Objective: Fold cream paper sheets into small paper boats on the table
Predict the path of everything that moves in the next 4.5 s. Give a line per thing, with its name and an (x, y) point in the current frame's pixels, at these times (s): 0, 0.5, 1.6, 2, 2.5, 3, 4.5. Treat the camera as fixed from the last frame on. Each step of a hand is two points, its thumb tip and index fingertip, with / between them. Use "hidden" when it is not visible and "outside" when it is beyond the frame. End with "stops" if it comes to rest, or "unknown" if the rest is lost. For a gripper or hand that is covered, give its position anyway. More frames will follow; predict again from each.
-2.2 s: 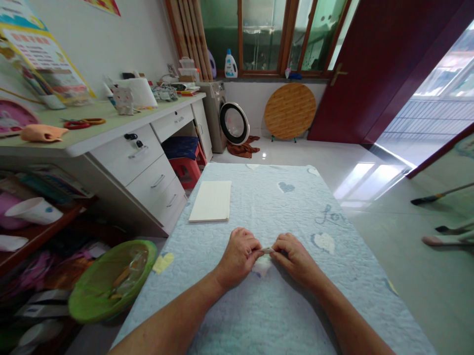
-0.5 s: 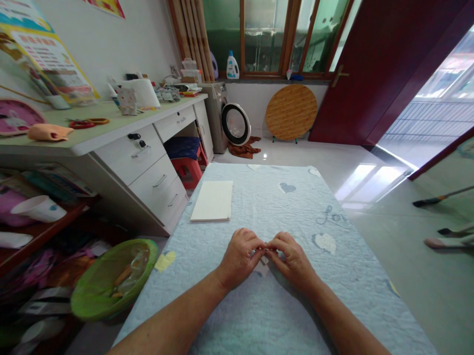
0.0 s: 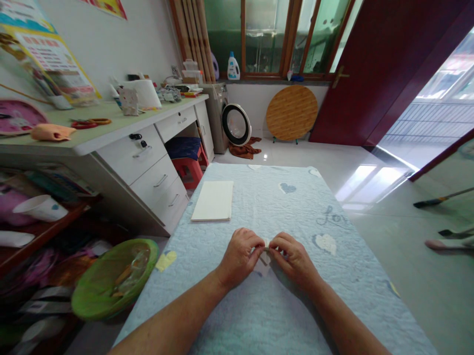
folded cream paper boat: (266, 253) (267, 252) (269, 247) (268, 245) (266, 243) (263, 244) (263, 248)
left hand: (265, 247)/(265, 251) (258, 247)/(258, 250) (259, 252)/(259, 253) (259, 249)/(259, 251) (260, 245)/(258, 248) (263, 247)/(260, 248) (261, 237)/(258, 250)
right hand: (270, 249)/(269, 255) (276, 247)/(276, 252) (282, 236)/(283, 240) (284, 232)/(287, 235) (279, 251)/(269, 242) (274, 245)/(266, 247) (270, 250)/(272, 259)

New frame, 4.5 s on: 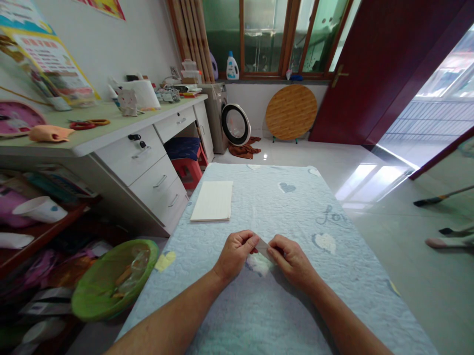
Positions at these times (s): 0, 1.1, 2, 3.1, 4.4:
left hand: (260, 237)/(258, 250) (257, 231)/(259, 249) (264, 244)/(263, 251) (246, 223)/(251, 237) (263, 241)/(263, 241)
right hand: (270, 250)/(272, 259) (268, 251)/(270, 260) (267, 254)/(275, 262) (270, 250)/(272, 263) (266, 253)/(262, 258)

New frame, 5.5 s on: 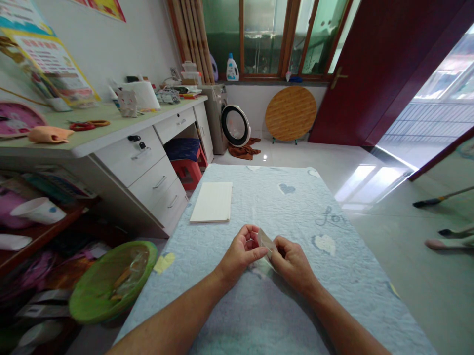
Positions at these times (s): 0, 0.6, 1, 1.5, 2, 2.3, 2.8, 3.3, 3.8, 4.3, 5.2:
folded cream paper boat: (267, 244) (268, 242) (269, 241) (268, 242) (269, 241) (269, 240) (269, 240) (268, 241) (261, 237) (261, 234) (313, 191)
left hand: (268, 250)/(259, 233) (268, 248)/(259, 234) (268, 247)/(260, 234) (270, 248)/(263, 235) (270, 247)/(263, 234) (267, 244)/(264, 232) (269, 241)/(266, 233) (267, 243)/(264, 234) (256, 231)/(256, 227) (255, 231)/(254, 226) (257, 239)/(255, 230)
right hand: (269, 249)/(277, 259) (270, 248)/(277, 258) (270, 246)/(278, 258) (270, 246)/(277, 257) (271, 245)/(279, 257) (271, 245)/(276, 254) (272, 248)/(274, 242) (274, 246)/(275, 251) (272, 254)/(272, 249) (277, 246)/(272, 250) (326, 199)/(321, 198)

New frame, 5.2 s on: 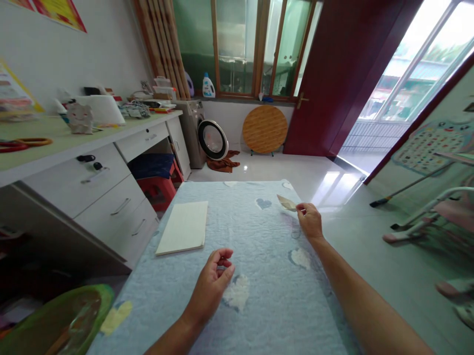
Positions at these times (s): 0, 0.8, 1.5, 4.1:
folded cream paper boat: (287, 204) (284, 197) (286, 190) (286, 186)
left hand: (234, 265)/(232, 254) (234, 266)/(232, 256) (233, 266)/(232, 259) (235, 270)/(233, 267)
right hand: (299, 211)/(295, 210) (289, 202)/(288, 198) (290, 195)/(287, 196) (290, 191)/(288, 189)

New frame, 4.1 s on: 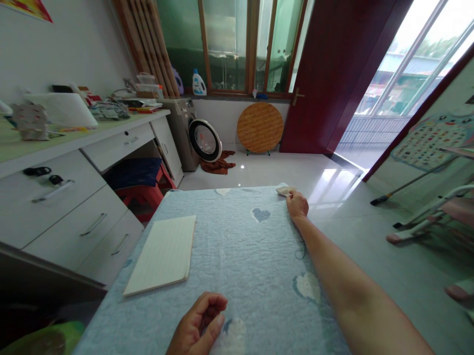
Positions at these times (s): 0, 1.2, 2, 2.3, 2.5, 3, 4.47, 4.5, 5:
folded cream paper boat: (285, 191) (282, 189) (244, 254) (243, 258) stops
left hand: (226, 316)/(225, 305) (229, 317)/(230, 309) (242, 254)/(239, 246) (241, 256)/(241, 247) (239, 258)/(241, 246) (238, 258)/(243, 246) (240, 251)/(245, 251) (240, 250)/(245, 251) (243, 254)/(249, 253)
right hand: (290, 197)/(288, 194) (284, 193)/(279, 194) (254, 263)/(245, 269) (251, 269)/(242, 276) (251, 269)/(243, 276) (260, 266)/(245, 270) (253, 271)/(246, 275) stops

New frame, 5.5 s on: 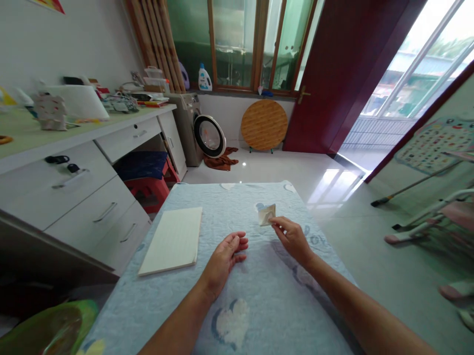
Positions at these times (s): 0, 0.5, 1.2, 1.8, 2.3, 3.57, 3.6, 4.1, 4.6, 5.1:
folded cream paper boat: (267, 215) (287, 189) (292, 187) (288, 186) (288, 186) stops
left hand: (240, 236)/(245, 235) (241, 238)/(246, 239) (242, 241)/(245, 240) (244, 241)/(246, 241) (243, 241)/(245, 241) (183, 264)/(188, 244) (180, 263)/(187, 245) (163, 259)/(175, 250) (170, 257)/(178, 250) (164, 251)/(166, 242)
right hand: (274, 225)/(268, 223) (288, 192)/(291, 190) (287, 196)/(290, 193) (286, 198)/(287, 190) (286, 195)/(289, 190) (229, 271)/(220, 252) (223, 272)/(215, 252) (186, 264)/(182, 247) (186, 256)/(186, 257) (196, 247)/(190, 250)

